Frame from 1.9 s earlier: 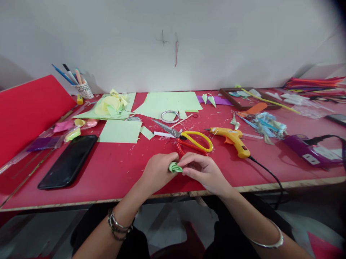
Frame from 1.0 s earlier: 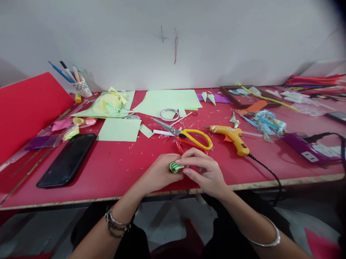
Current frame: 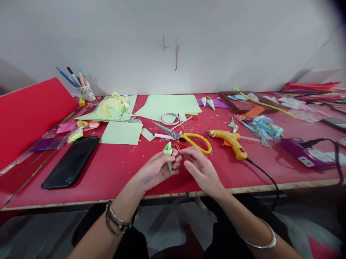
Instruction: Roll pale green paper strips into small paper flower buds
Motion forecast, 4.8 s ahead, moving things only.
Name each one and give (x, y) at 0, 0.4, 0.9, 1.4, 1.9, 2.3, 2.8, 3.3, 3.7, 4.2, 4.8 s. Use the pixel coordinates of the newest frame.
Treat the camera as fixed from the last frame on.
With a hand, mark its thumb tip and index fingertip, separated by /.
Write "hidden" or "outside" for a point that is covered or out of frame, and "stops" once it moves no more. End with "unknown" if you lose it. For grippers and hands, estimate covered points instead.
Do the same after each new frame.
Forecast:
pale green rolled paper bud: (169, 154) (172, 152) (178, 158) (176, 159) (177, 160) (179, 156) (178, 157) (180, 156) (180, 158) (180, 161) (184, 160)
left hand: (178, 159)/(175, 158) (181, 156)/(188, 151) (176, 150)/(185, 149) (174, 150)/(184, 150) (173, 151)/(183, 155) (175, 152)/(181, 145) (173, 151)/(178, 151) (173, 151)/(177, 146) (180, 161)/(182, 155) (182, 166)/(184, 159) (185, 170)/(189, 155)
right hand: (185, 161)/(179, 153) (180, 163)/(179, 155) (178, 166)/(176, 171) (177, 166)/(181, 177) (179, 166)/(180, 178) (181, 162)/(179, 169) (181, 162)/(182, 174) (181, 162)/(176, 165) (179, 163)/(173, 159) (179, 166)/(175, 161) (180, 166)/(177, 164)

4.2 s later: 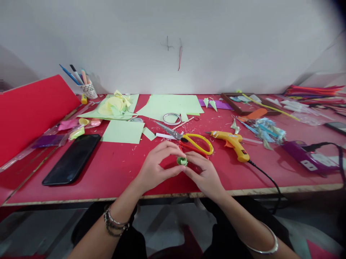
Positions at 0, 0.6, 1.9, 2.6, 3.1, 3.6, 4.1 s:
pale green rolled paper bud: (182, 161) (186, 160) (173, 146) (171, 143) (173, 146) stops
yellow hot glue gun: (232, 140) (232, 140) (231, 140) (222, 127) (221, 133) (223, 136) (225, 135)
left hand: (184, 166)/(186, 159) (187, 171)/(191, 155) (179, 152)/(176, 159) (176, 150)/(175, 158) (177, 153)/(175, 160) (175, 153)/(171, 160) (175, 154)/(170, 159)
right hand: (181, 166)/(177, 161) (182, 166)/(178, 164) (234, 144)/(239, 151) (211, 150)/(228, 132) (210, 155)/(227, 136) (218, 154)/(229, 142) (226, 153)/(231, 135)

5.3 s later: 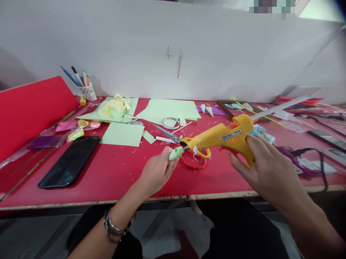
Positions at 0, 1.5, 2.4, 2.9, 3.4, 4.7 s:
pale green rolled paper bud: (176, 154) (174, 149) (185, 159) (182, 159) stops
yellow hot glue gun: (228, 137) (248, 132) (247, 145) stops
left hand: (176, 158)/(171, 163) (177, 157)/(171, 164) (183, 165)/(179, 169) (180, 163)/(176, 167) (182, 167)/(178, 169) (179, 167)/(176, 169)
right hand: (230, 153)/(233, 139) (240, 142)/(251, 142) (197, 158)/(190, 154) (197, 160)/(190, 159) (200, 165)/(189, 167) (197, 167)/(189, 167)

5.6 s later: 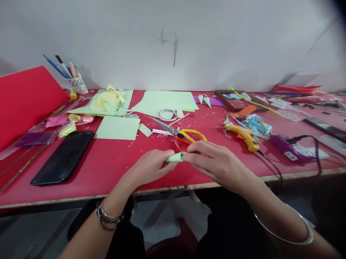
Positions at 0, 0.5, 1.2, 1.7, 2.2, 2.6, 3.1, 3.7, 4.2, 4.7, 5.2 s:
pale green rolled paper bud: (176, 158) (179, 150) (181, 154) (179, 157) (181, 156) (183, 155) (183, 156) (180, 154) (180, 155) (180, 154) (179, 157)
left hand: (175, 162)/(167, 167) (172, 153)/(167, 151) (174, 156)/(169, 154) (177, 161)/(170, 165) (177, 159)/(170, 160) (176, 153)/(168, 155) (173, 152)/(168, 156) (177, 157)/(171, 157) (180, 159)/(173, 163) (181, 159)/(174, 163) (180, 162)/(176, 166)
right hand: (192, 160)/(185, 163) (192, 150)/(188, 150) (191, 153)/(188, 155) (191, 156)/(190, 159) (194, 156)/(189, 157) (196, 154)/(193, 154) (196, 153)/(192, 156) (195, 158)/(185, 155) (196, 161)/(187, 154) (195, 158)/(185, 156) (194, 161)/(184, 159)

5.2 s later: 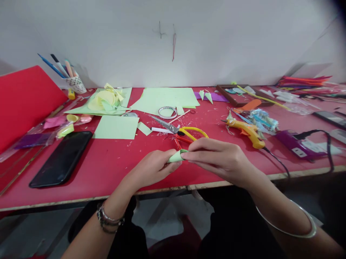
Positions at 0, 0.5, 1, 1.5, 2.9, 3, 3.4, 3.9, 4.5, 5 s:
left hand: (180, 162)/(175, 166) (176, 155)/(175, 155) (172, 159)/(166, 165) (177, 156)/(175, 157) (180, 158)/(177, 159) (179, 158)/(177, 158) (179, 160)/(174, 159) (181, 161)/(177, 161) (181, 161)/(176, 162) (183, 163)/(177, 165)
right hand: (194, 161)/(183, 159) (192, 157)/(186, 157) (190, 167)/(182, 166) (192, 157)/(187, 157) (188, 156)/(190, 151) (187, 156)/(189, 152) (184, 156)/(183, 153) (186, 156)/(184, 152) (187, 153)/(185, 153) (187, 153)/(185, 153)

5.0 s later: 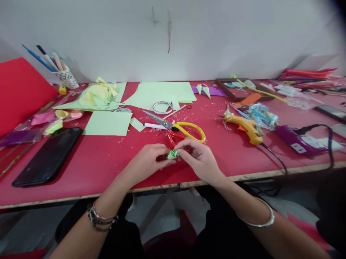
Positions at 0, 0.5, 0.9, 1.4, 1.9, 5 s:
pale green rolled paper bud: (173, 154) (168, 145) (161, 140) (161, 139) (156, 136) hidden
left hand: (175, 160)/(169, 162) (174, 153)/(171, 155) (168, 146)/(167, 146) (166, 146)/(163, 149) (158, 138)/(157, 147) (147, 141)/(152, 149)
right hand: (179, 150)/(176, 150) (185, 143)/(180, 140) (175, 152)/(172, 150) (163, 152)/(162, 154) (156, 154)/(155, 155) (214, 91)/(216, 94)

